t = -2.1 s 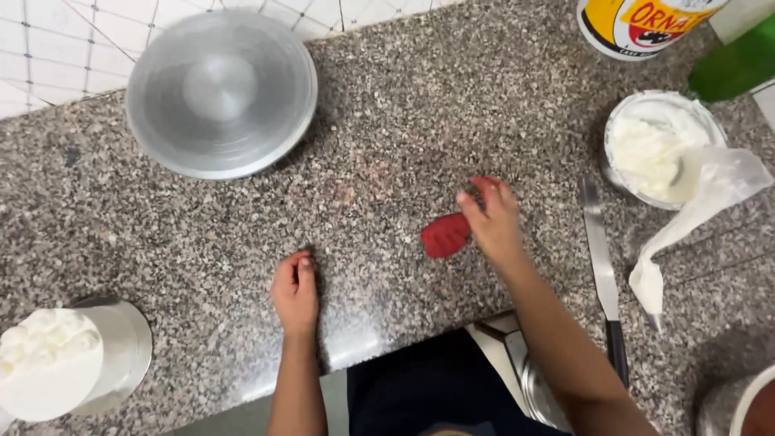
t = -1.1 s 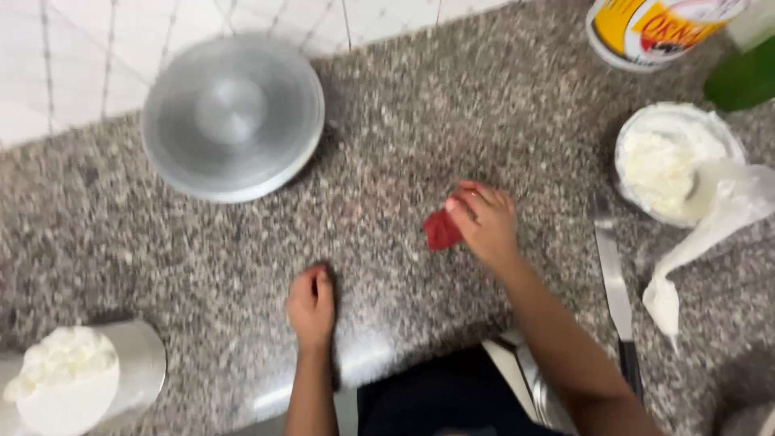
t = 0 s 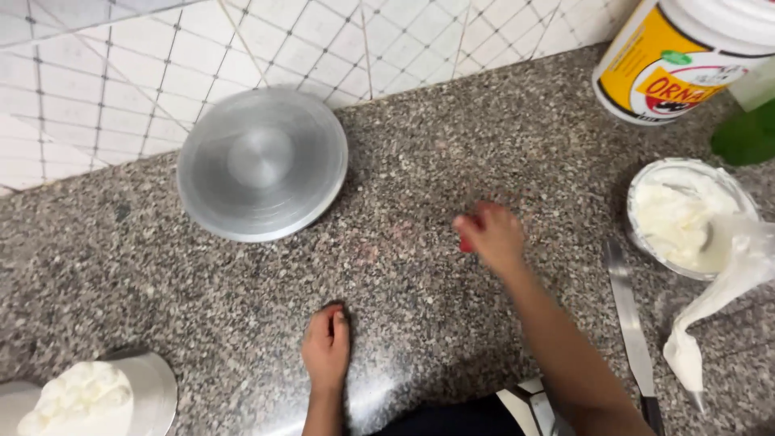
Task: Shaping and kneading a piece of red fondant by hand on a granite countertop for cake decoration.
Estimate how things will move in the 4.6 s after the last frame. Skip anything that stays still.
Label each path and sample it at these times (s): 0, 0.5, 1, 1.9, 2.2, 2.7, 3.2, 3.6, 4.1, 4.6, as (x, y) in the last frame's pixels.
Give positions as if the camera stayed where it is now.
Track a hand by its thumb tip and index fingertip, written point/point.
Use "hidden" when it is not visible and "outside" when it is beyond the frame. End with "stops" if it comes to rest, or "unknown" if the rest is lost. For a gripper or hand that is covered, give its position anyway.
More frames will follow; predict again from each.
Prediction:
red fondant: (470, 233) (449, 138) (362, 196) (384, 129) (386, 145) (416, 255) (416, 255) (417, 272) (419, 271) (384, 337)
left hand: (337, 313)/(337, 308) (337, 314)/(338, 309) (340, 315)/(341, 310) (341, 309)/(341, 305) (340, 305)/(341, 302) (343, 311)/(342, 306) (340, 310)/(341, 306) (340, 308)/(339, 304) (336, 313)/(336, 309) (318, 337)/(330, 324)
right hand: (462, 220)/(481, 204) (425, 148)/(446, 149) (352, 194)/(362, 171) (376, 124)/(383, 117) (382, 160)/(393, 129) (396, 201)/(401, 160) (438, 185)/(447, 146) (405, 282)/(403, 251) (406, 250)/(406, 250) (379, 320)/(368, 325)

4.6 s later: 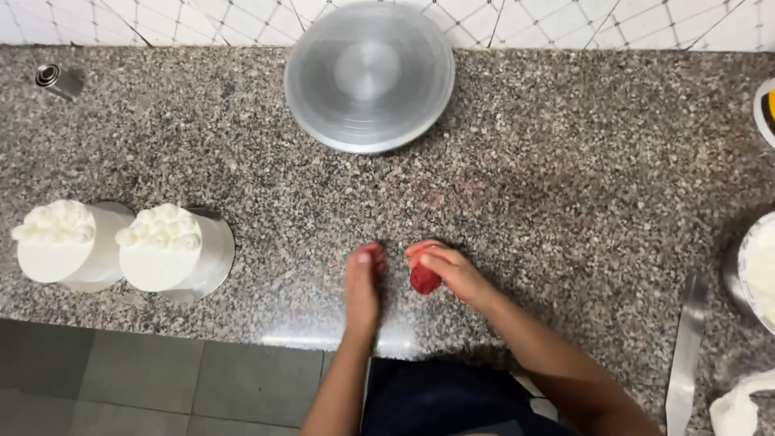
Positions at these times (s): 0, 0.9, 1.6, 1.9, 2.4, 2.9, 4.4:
red fondant: (424, 277) (417, 258) (419, 226) (428, 261) (442, 253) (457, 246) hidden
metal cake turntable: (368, 74) (368, 74) (368, 74) (368, 74) (368, 74) (368, 74) (710, 130)
left hand: (365, 254)/(379, 248) (399, 224)/(415, 213) (369, 275)/(379, 265) (366, 273)/(374, 262) (486, 263)/(476, 257) (440, 237)/(446, 237) (467, 247)/(464, 228)
right hand: (424, 262)/(412, 264) (426, 245)/(417, 238) (404, 219)/(417, 222) (430, 286)/(427, 266) (536, 257)/(520, 266) (552, 249)/(536, 257) (762, 210)/(768, 187)

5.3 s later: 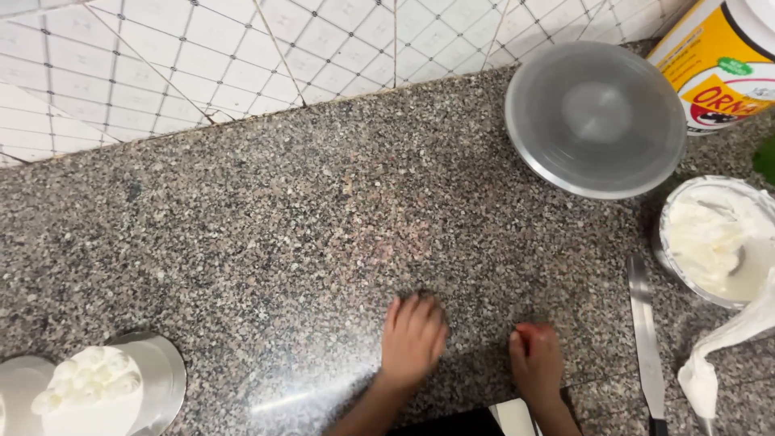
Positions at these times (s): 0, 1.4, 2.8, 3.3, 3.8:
red fondant: hidden (362, 272) (432, 368) (419, 349) (441, 374)
left hand: (442, 316)/(436, 300) (365, 253)/(353, 232) (408, 303)/(452, 303) (393, 304)/(431, 297) (432, 317)/(425, 307)
right hand: (517, 333)/(524, 326) (518, 326)/(523, 323) (413, 350)/(420, 321) (415, 336)/(412, 301) (455, 302)/(421, 303)

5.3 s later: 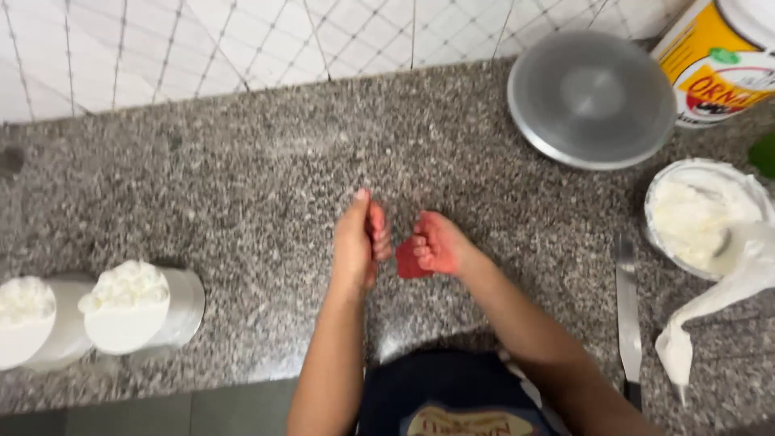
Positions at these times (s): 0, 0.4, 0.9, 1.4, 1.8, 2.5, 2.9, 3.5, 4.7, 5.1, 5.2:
red fondant: (413, 258) (413, 258) (413, 258) (440, 255) (398, 252) (380, 260) (367, 265) (420, 292) (401, 98) (369, 138) (360, 174)
left hand: (362, 201)/(374, 235) (378, 230)/(383, 248) (342, 245)/(352, 252) (428, 228)/(416, 208) (452, 270)/(441, 244) (319, 241)/(307, 240) (339, 231)/(362, 231) (416, 262)/(440, 261) (410, 253)/(407, 259) (368, 246)/(381, 267) (333, 247)/(359, 272)
right hand: (423, 218)/(423, 237) (452, 205)/(433, 199) (412, 218)/(405, 198) (487, 197)/(465, 201) (484, 238)/(476, 238) (486, 241)/(478, 240) (422, 271)/(425, 244) (411, 280)/(418, 274) (410, 123)/(414, 105) (387, 153)/(388, 140) (379, 198)/(385, 170)

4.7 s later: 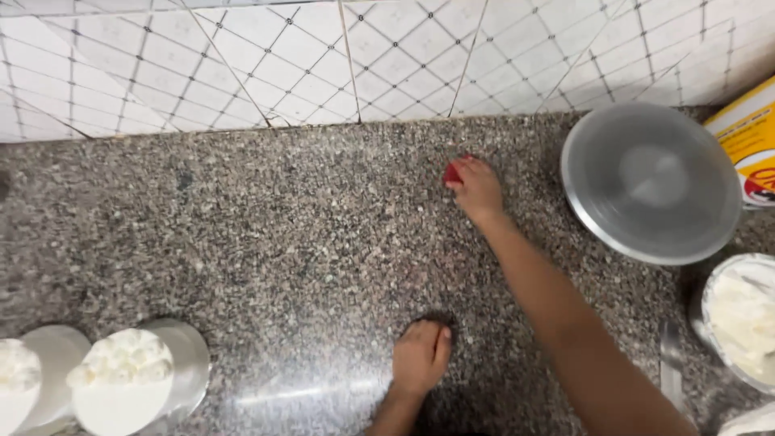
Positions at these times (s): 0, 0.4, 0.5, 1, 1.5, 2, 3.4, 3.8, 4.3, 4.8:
red fondant: (454, 173) (441, 239) (432, 282) (435, 323) (452, 357) (483, 360) (646, 327) (640, 324) (568, 290) (617, 312)
left hand: (447, 338)/(441, 341) (399, 322)/(411, 344) (360, 321)/(387, 350) (329, 328)/(360, 355) (392, 325)/(425, 315) (453, 334)/(469, 341) (457, 347)/(449, 327) (453, 348)/(448, 330) (451, 348)/(447, 332) (453, 341)/(449, 329)
right hand: (450, 184)/(456, 164) (438, 239)/(437, 220) (428, 292)/(435, 259) (424, 338)/(428, 321) (473, 333)/(462, 313) (480, 368)/(498, 339) (626, 328)/(639, 316) (615, 327)/(628, 312) (559, 293)/(562, 282) (636, 299)/(612, 288)

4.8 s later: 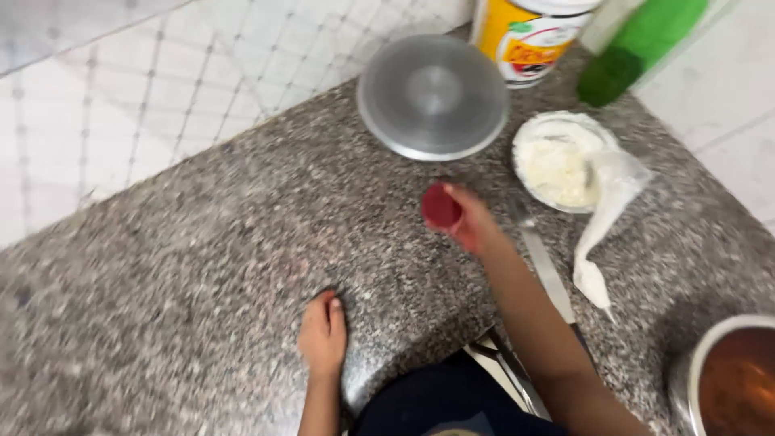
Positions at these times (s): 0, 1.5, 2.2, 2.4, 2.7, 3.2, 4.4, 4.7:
red fondant: (440, 206) (348, 303) (341, 331) (339, 340) (328, 358) (319, 333) (350, 341) (359, 343)
left hand: (334, 302)/(331, 294) (365, 326)/(351, 324) (347, 308)/(342, 305) (312, 296)/(334, 311) (285, 312)/(335, 284) (276, 315)/(330, 290) (386, 318)/(378, 302) (345, 298)/(351, 291)
right hand: (448, 188)/(434, 190) (339, 268)/(329, 285) (370, 268)/(329, 283) (344, 298)/(315, 301) (310, 371)/(302, 330) (321, 328)/(315, 312) (356, 279)/(337, 307) (354, 272)/(311, 299)

